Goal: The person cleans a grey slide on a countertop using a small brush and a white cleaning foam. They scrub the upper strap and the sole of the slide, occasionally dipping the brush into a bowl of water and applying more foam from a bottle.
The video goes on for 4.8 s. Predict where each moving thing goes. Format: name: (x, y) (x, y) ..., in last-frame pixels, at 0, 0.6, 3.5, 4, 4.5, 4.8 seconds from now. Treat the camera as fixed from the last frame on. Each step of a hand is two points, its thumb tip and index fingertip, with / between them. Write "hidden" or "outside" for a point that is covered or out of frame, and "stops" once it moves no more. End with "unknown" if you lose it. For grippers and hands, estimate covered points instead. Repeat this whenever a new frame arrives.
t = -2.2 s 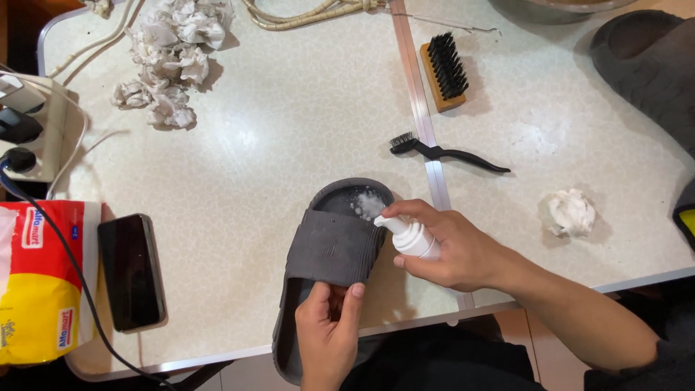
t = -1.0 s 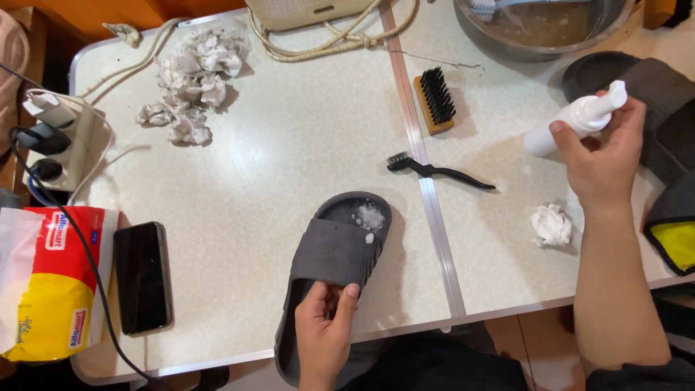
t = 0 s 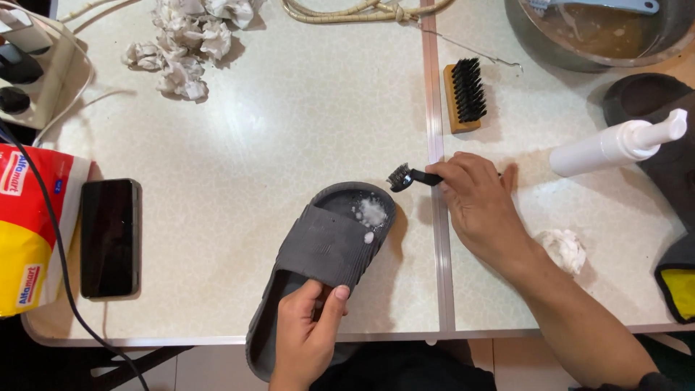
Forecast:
small black long-handled brush: (446, 178) (462, 178) (455, 199) stops
left hand: (344, 288)/(332, 319) (347, 294)/(334, 316) (220, 304)/(205, 309) unknown
right hand: (448, 184)/(430, 173) (447, 186)/(439, 168) (427, 207)/(428, 206) (423, 209)/(425, 206) (417, 212)/(420, 206) (413, 215)/(412, 211)

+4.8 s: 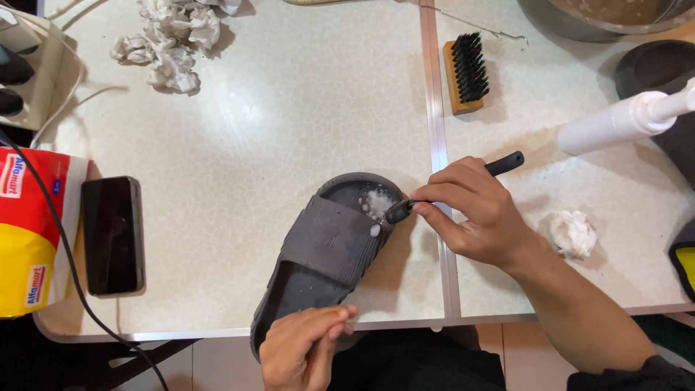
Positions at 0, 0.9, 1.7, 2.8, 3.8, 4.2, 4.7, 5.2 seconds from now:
small black long-handled brush: (455, 187) (437, 186) (422, 176) (415, 175) (423, 179) (419, 187) (402, 183) (408, 180)
left hand: (343, 321)/(350, 323) (344, 282)/(345, 301) (349, 285)/(347, 301) (350, 282)/(350, 300) (349, 282)/(346, 304) (350, 279)/(345, 303) stops
right hand: (416, 202)/(415, 198) (393, 220)/(399, 219) (383, 203)/(389, 206) (371, 192)/(393, 205) (380, 191)/(404, 219) (389, 174)/(411, 210) (370, 177)/(401, 211) (376, 173)/(403, 204)

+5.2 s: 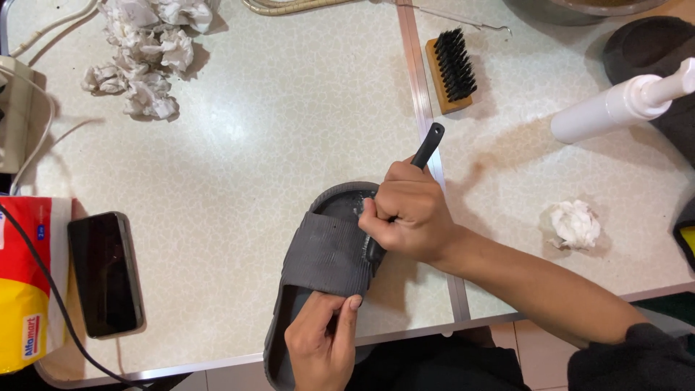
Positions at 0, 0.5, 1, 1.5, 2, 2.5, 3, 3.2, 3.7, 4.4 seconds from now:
small black long-handled brush: (403, 192) (407, 189) (407, 185) (399, 190) (409, 186) (412, 184) (404, 182) (419, 189) (416, 183) (417, 180)
left hand: (354, 297)/(351, 318) (351, 300)/(350, 323) (352, 300)/(349, 321) (352, 302)/(350, 321) (352, 300)/(351, 314) (348, 299)/(351, 309) (348, 301)/(351, 312) (348, 299)/(351, 305) (343, 302)/(350, 288) (346, 302)/(351, 304)
right hand: (370, 188)/(401, 218) (371, 186)/(403, 215) (371, 181)/(404, 213) (363, 200)/(400, 222) (369, 198)/(408, 220) (370, 190)/(405, 217) (370, 185)/(399, 219) (382, 192)/(411, 223) (378, 185)/(405, 215) (379, 184)/(411, 215)

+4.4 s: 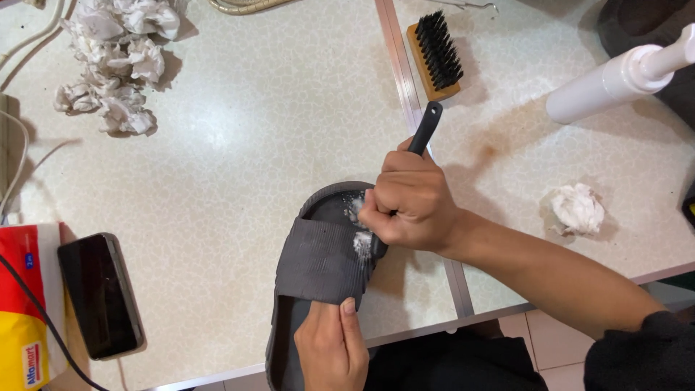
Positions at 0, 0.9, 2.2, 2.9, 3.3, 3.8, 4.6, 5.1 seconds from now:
small black long-handled brush: (405, 178) (401, 183) (383, 182) (400, 180) (400, 187) (384, 183) (416, 194) (415, 187)
left hand: (345, 308)/(351, 308) (351, 307)/(357, 313) (349, 305)/(354, 320) (345, 305)/(348, 325) (346, 304)/(345, 333) (347, 304)/(352, 323) (342, 302)/(348, 324) (343, 303)/(353, 316)
right hand: (366, 186)/(402, 216) (363, 189)/(400, 218) (349, 189)/(385, 220) (361, 183)/(400, 210) (359, 191)/(400, 218) (349, 183)/(387, 216) (378, 192)/(410, 225) (377, 191)/(408, 221)

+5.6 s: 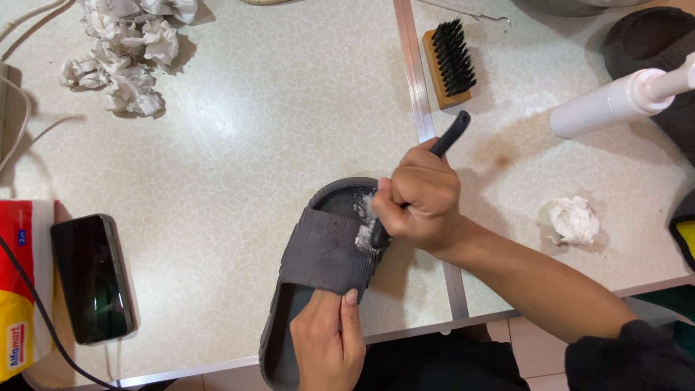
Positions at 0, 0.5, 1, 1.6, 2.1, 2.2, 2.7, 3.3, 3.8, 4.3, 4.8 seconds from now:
small black long-handled brush: (418, 179) (403, 176) (405, 181) (424, 186) (418, 187) (414, 180) (406, 175) (405, 182) (407, 182) (408, 176) (414, 173)
left hand: (348, 296)/(348, 320) (348, 296)/(350, 317) (345, 293)/(348, 317) (345, 294)/(348, 317) (347, 293)/(346, 320) (345, 293)/(346, 316) (347, 296)/(351, 299) (348, 292)/(346, 318) (349, 292)/(345, 320) (347, 291)/(345, 320) (347, 294)/(348, 313)
right hand: (388, 178)/(413, 213) (374, 172)/(403, 207) (373, 175)/(401, 210) (385, 185)/(414, 218) (384, 190)/(409, 220) (376, 185)/(403, 217) (375, 177)/(398, 211) (376, 186)/(402, 212) (379, 192)/(408, 213) (376, 195)/(407, 212) (375, 185)/(402, 212)

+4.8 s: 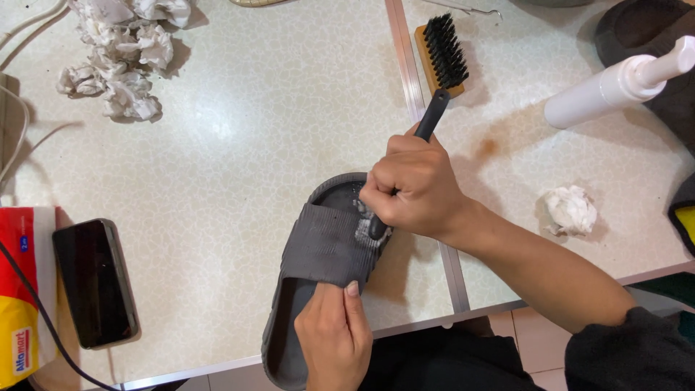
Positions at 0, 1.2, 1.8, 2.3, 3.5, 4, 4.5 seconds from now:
small black long-handled brush: (408, 164) (412, 169) (417, 164) (401, 165) (405, 155) (391, 169) (397, 170)
right hand: (369, 178)/(397, 203) (385, 179)/(409, 199) (377, 172)/(403, 203) (365, 171)/(393, 199) (374, 169)/(405, 192) (368, 172)/(393, 197) (370, 175)/(396, 199)

